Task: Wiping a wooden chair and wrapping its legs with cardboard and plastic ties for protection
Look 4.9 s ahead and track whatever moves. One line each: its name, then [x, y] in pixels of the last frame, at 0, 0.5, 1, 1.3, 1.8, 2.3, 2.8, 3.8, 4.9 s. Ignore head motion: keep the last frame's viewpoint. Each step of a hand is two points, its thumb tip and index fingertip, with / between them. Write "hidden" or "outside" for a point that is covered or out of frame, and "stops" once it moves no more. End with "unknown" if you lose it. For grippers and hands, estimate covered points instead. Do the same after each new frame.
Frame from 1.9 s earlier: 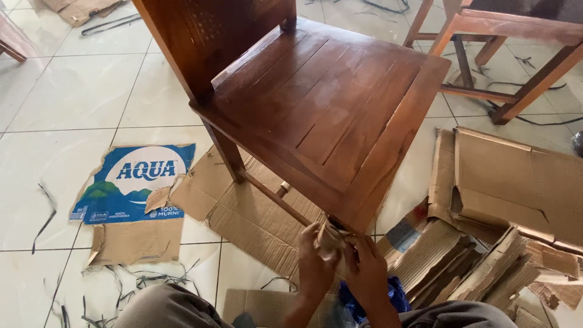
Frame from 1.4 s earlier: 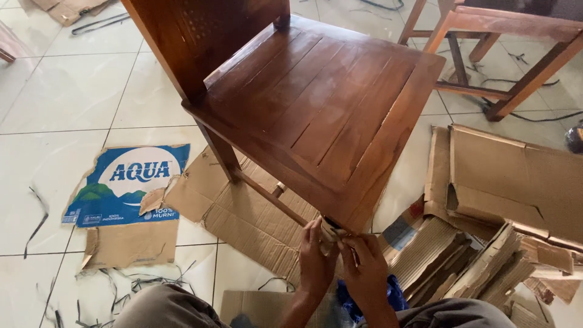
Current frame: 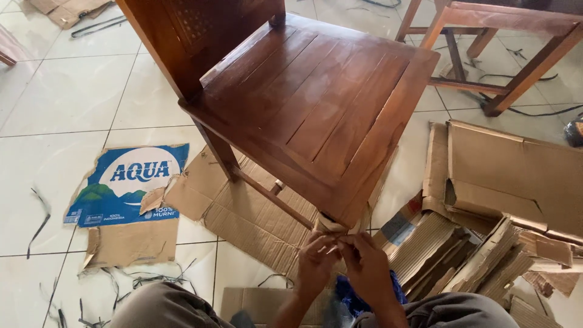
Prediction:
left hand: [339, 254]/[338, 243] [328, 241]/[330, 242] [327, 247]/[328, 242] [328, 245]/[335, 240] [329, 242]/[330, 237] [334, 243]/[338, 238] [340, 241]/[340, 237] [337, 242]/[336, 241] [334, 243]/[329, 236]
right hand: [340, 248]/[340, 244] [352, 232]/[354, 226] [358, 221]/[360, 215] [352, 220]/[355, 213] [356, 231]/[349, 236] [349, 251]/[349, 243] [347, 258]/[346, 246] [346, 251]/[344, 245] [344, 246]/[343, 239]

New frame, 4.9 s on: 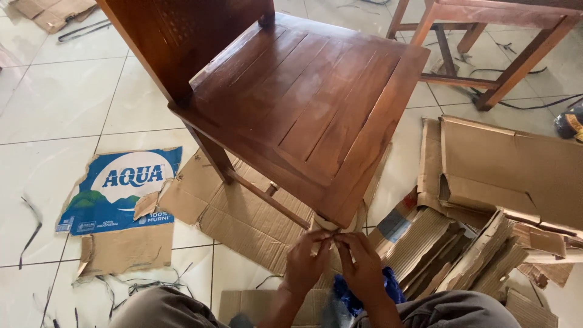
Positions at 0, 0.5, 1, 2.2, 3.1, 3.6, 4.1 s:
left hand: [328, 242]/[324, 236] [328, 244]/[327, 236] [321, 240]/[319, 231] [336, 240]/[338, 238] [333, 247]/[335, 245] [313, 254]/[313, 254] [262, 274]/[259, 269]
right hand: [339, 245]/[337, 238] [337, 245]/[335, 239] [345, 243]/[351, 239] [345, 252]/[349, 250] [335, 267]/[334, 263] [317, 275]/[318, 270] [268, 290]/[272, 289]

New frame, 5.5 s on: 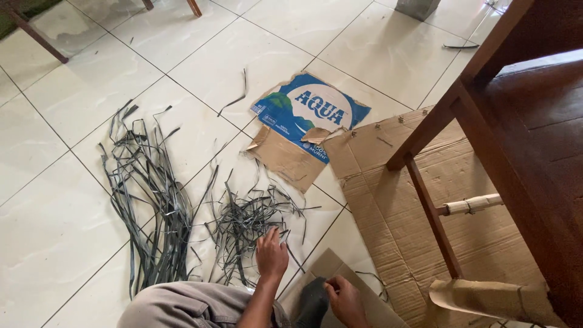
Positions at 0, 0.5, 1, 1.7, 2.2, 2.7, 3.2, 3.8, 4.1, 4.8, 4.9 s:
black plastic tie: hidden [313, 219] [361, 251] [428, 273] outside [515, 309] [497, 306] [509, 311] [505, 310] [480, 300] [485, 304]
left hand: [281, 243]/[277, 230] [313, 212]/[313, 206] [366, 242]/[361, 232] [421, 265]/[422, 259] [482, 303]/[496, 268] [515, 311]/[502, 281] [520, 315]/[510, 281] [493, 295]/[501, 274] [474, 295]/[505, 269] [452, 263]/[444, 258] [469, 267]/[466, 263]
right hand: [327, 287]/[329, 288] [344, 262]/[339, 261] [370, 255]/[378, 227] [430, 284]/[424, 283] outside [532, 308]/[525, 297] [515, 302]/[499, 297] [482, 294]/[498, 293] [485, 296]/[495, 298] [480, 296]/[491, 290] [479, 299]/[489, 291]

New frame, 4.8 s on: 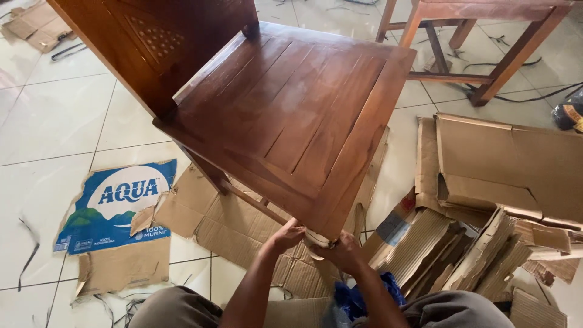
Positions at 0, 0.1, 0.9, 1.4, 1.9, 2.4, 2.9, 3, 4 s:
black plastic tie: [330, 244] [330, 245] [322, 254] [325, 261] [323, 262] [321, 263] [318, 259] stops
left hand: [305, 231]/[302, 230] [309, 227]/[309, 224] [308, 248]/[308, 250] [315, 265]/[314, 266] [317, 265]/[317, 268] [318, 267]/[319, 265] [318, 273]/[320, 267] [317, 271]/[317, 265] [313, 261]/[312, 263]
right hand: [313, 250]/[322, 236] [314, 252]/[320, 237] [315, 257]/[337, 238] [329, 276]/[334, 267] [320, 276]/[319, 269] [323, 271]/[327, 265] [318, 264]/[322, 259] [319, 267]/[325, 258] [322, 272]/[319, 259]

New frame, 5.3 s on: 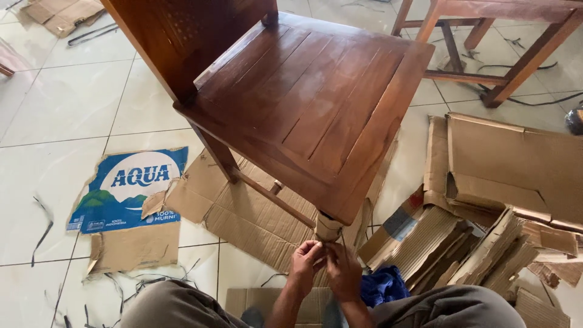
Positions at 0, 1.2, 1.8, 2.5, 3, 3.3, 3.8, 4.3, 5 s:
left hand: [318, 246]/[319, 246] [316, 237]/[319, 240] [312, 236]/[314, 240] [324, 254]/[324, 252] [325, 255]/[327, 251] [326, 250]/[324, 252] [318, 246]/[323, 243] [324, 243]/[322, 244] [323, 245]/[324, 245]
right hand: [329, 256]/[328, 246] [331, 252]/[335, 240] [336, 252]/[333, 239] [340, 247]/[338, 236] [338, 249]/[331, 244] [330, 259]/[326, 247] [328, 253]/[330, 244] [331, 253]/[330, 245] [332, 251]/[336, 247]

